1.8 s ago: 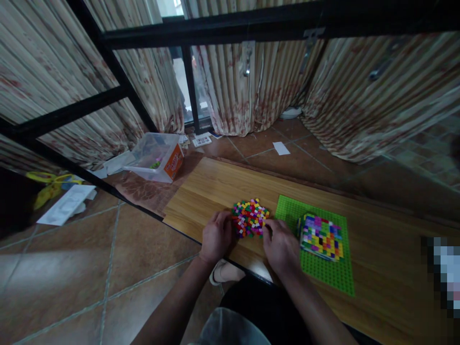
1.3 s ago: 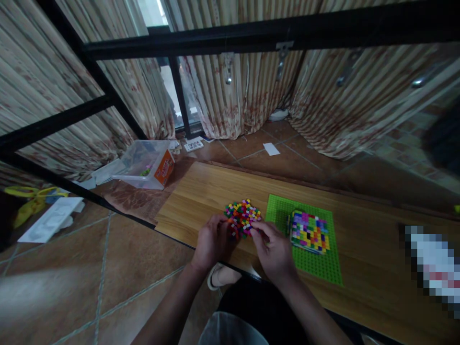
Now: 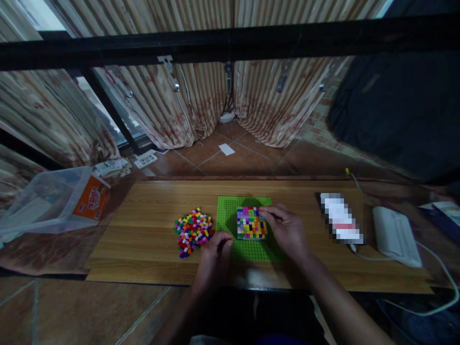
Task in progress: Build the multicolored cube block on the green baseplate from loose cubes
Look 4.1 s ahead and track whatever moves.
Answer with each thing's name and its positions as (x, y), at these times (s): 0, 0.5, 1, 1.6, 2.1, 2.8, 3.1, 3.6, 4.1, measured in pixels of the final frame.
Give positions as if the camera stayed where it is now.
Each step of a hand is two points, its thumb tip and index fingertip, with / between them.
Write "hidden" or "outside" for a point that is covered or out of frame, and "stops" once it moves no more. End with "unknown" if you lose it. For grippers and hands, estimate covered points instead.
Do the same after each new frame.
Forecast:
small orange cube: (233, 240) hidden hidden hidden (243, 243) (256, 217) (255, 215) (258, 210) (255, 210)
left hand: (231, 243)/(232, 243) (229, 244)/(231, 246) (229, 243)/(232, 246) (229, 243)/(232, 246) (242, 246)/(246, 242) (236, 243)/(239, 245) (233, 247)/(236, 251) stops
right hand: (264, 213)/(259, 212) (254, 212)/(255, 211) (255, 210)/(256, 207) (253, 209)/(253, 208) (257, 241)/(253, 235) (259, 217)/(257, 217) (256, 215)/(258, 215) (258, 211)/(259, 210) (256, 212)/(256, 211)

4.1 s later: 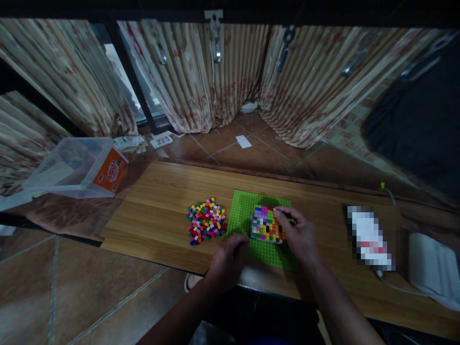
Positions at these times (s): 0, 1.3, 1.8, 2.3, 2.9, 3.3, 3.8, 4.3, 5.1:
small green cube: hidden (221, 236) (222, 234) (237, 242) (275, 217) (274, 216) (275, 214) (279, 212) hidden
right hand: (276, 212)/(274, 211) (224, 239)/(218, 233) (225, 236)/(223, 233) (237, 244)/(236, 242) (277, 222)/(275, 219) (276, 221)/(274, 217) (277, 217)/(279, 212) (275, 216)/(279, 209) (229, 247)/(223, 245)

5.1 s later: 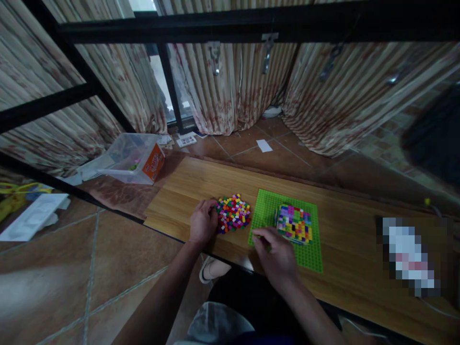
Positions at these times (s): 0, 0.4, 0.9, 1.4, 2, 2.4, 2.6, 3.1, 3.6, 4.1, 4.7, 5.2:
small dark red cube: hidden (244, 223) (245, 225) (315, 212) (304, 208) (303, 208) (303, 208) hidden hidden hidden hidden hidden
small red cube: hidden hidden hidden hidden hidden hidden hidden hidden hidden (247, 220) (313, 215) (304, 211)
right hand: (257, 236)/(251, 234) (249, 227)/(243, 224) (250, 227)/(245, 229) (318, 213)/(313, 211) (306, 209)/(302, 207) (305, 209)/(301, 208) (305, 209)/(301, 208) (287, 224)/(281, 220) (252, 225)/(247, 222) (249, 222)/(245, 223) (313, 218)/(311, 216) (308, 214)/(305, 212)

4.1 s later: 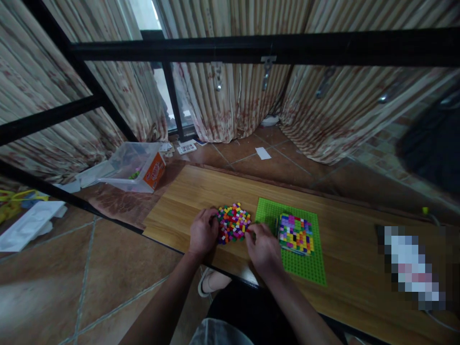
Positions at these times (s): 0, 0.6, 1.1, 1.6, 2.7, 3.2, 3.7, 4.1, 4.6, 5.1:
small red cube: (247, 230) (313, 225) (305, 221) (307, 219) hidden hidden hidden hidden hidden hidden
small light-colored cube: hidden hidden hidden hidden hidden (242, 239) (245, 240) (317, 223) (306, 218) (306, 218)
right hand: (250, 233)/(246, 233) (314, 229)/(312, 227) (309, 225)/(305, 223) (307, 224)/(310, 218) (321, 224)/(321, 219) (245, 244)/(239, 238) (251, 245)/(243, 242) (320, 226)/(312, 224) (311, 220)/(303, 220) (311, 220)/(304, 217)

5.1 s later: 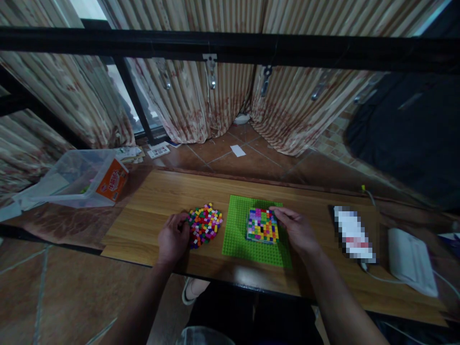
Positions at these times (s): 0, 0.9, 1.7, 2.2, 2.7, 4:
small blue cube: hidden hidden (219, 225) (225, 229) (282, 218) (275, 210)
left hand: (186, 223)/(189, 218) (185, 223)/(189, 219) (185, 225)/(190, 220) (185, 224)/(190, 219) (186, 219)/(187, 216) (271, 210)/(275, 211)
right hand: (274, 212)/(270, 209) (273, 213)/(271, 210) (222, 229)/(217, 231) (230, 230)/(225, 233) (287, 219)/(283, 219) (277, 211)/(275, 211)

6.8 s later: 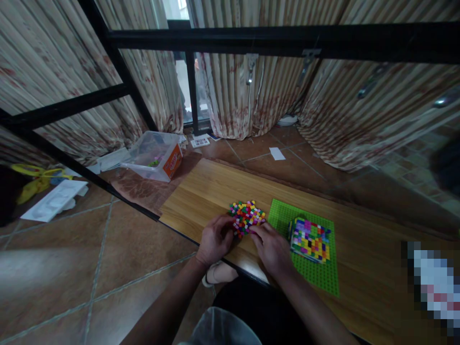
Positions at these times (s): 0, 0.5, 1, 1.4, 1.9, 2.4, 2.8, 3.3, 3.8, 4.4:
small pink cube: (249, 230) (248, 231) (254, 228) (337, 238) (328, 228) (329, 230) (328, 225) (325, 225) hidden hidden
right hand: (253, 233)/(247, 232) (253, 234)/(247, 235) (256, 232)/(252, 234) (338, 242)/(330, 237) (333, 232)/(325, 227) (333, 232)/(330, 231) (330, 226)/(327, 225) (328, 226)/(321, 227) (300, 237)/(291, 232) (254, 230)/(252, 231)

